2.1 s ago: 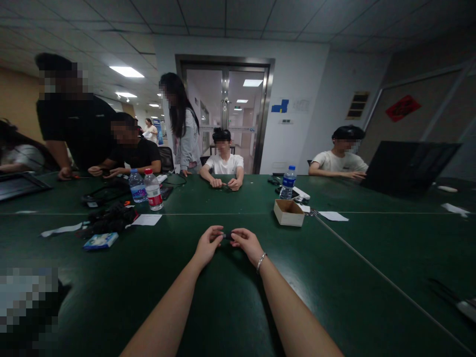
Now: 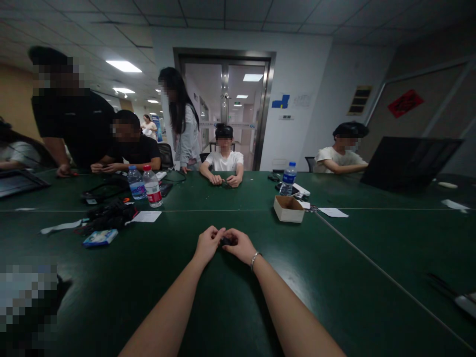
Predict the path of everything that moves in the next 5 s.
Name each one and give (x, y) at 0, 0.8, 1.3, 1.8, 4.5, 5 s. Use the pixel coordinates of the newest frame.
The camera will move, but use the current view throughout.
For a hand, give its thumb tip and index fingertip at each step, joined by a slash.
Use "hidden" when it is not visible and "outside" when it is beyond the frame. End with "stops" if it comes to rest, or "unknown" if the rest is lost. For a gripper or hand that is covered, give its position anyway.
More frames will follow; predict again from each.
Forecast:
left hand: (225, 230)/(220, 238) (219, 227)/(219, 236) (224, 233)/(226, 234) (223, 230)/(220, 243) (225, 243)/(229, 239) (228, 234)/(229, 233)
right hand: (223, 248)/(223, 238) (222, 245)/(221, 237) (229, 240)/(226, 234) (228, 242)/(224, 236) unknown

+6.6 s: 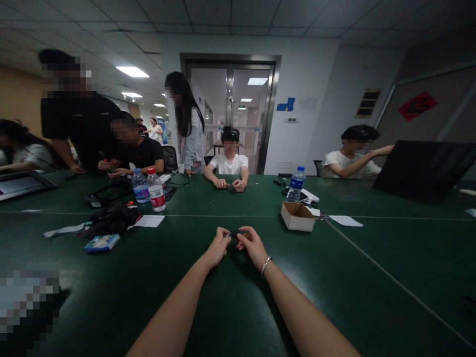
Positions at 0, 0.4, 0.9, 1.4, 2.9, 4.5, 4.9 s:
small black USB device with silver tip: (234, 235) (235, 235) (234, 234) (234, 235) (232, 234) (236, 244) (241, 254)
right hand: (237, 234)/(240, 230) (237, 234)/(239, 230) (238, 234)/(239, 230) (238, 233)/(239, 230) (238, 235)/(239, 230) (234, 244)/(233, 241) (239, 256)/(238, 251)

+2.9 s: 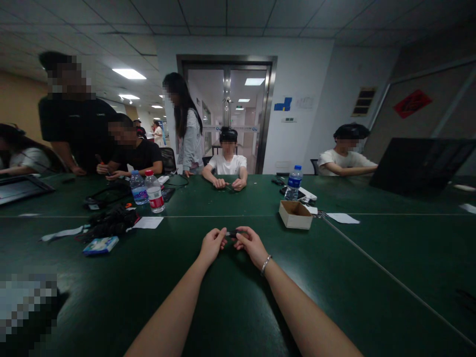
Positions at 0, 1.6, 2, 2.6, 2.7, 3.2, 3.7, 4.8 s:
small black USB device with silver tip: (231, 234) (235, 243) (240, 253) (237, 252) (233, 250) (229, 236) stops
right hand: (236, 235)/(237, 230) (233, 244)/(232, 241) (238, 255)/(237, 250) (231, 254)/(231, 249) (230, 251)/(231, 247) (229, 237)/(228, 234) (231, 232)/(229, 227) (232, 235)/(231, 229)

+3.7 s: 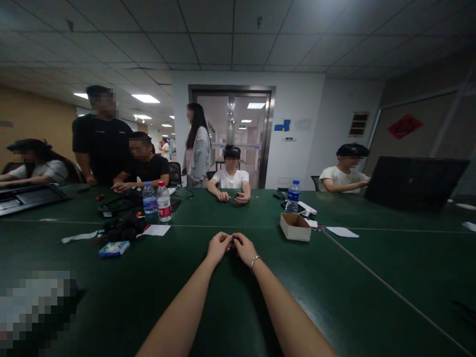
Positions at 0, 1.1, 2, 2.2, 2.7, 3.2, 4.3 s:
right hand: (234, 240)/(232, 236) (235, 243)/(234, 238) (233, 245)/(233, 237) (234, 241)/(234, 239) (236, 236)/(235, 245) stops

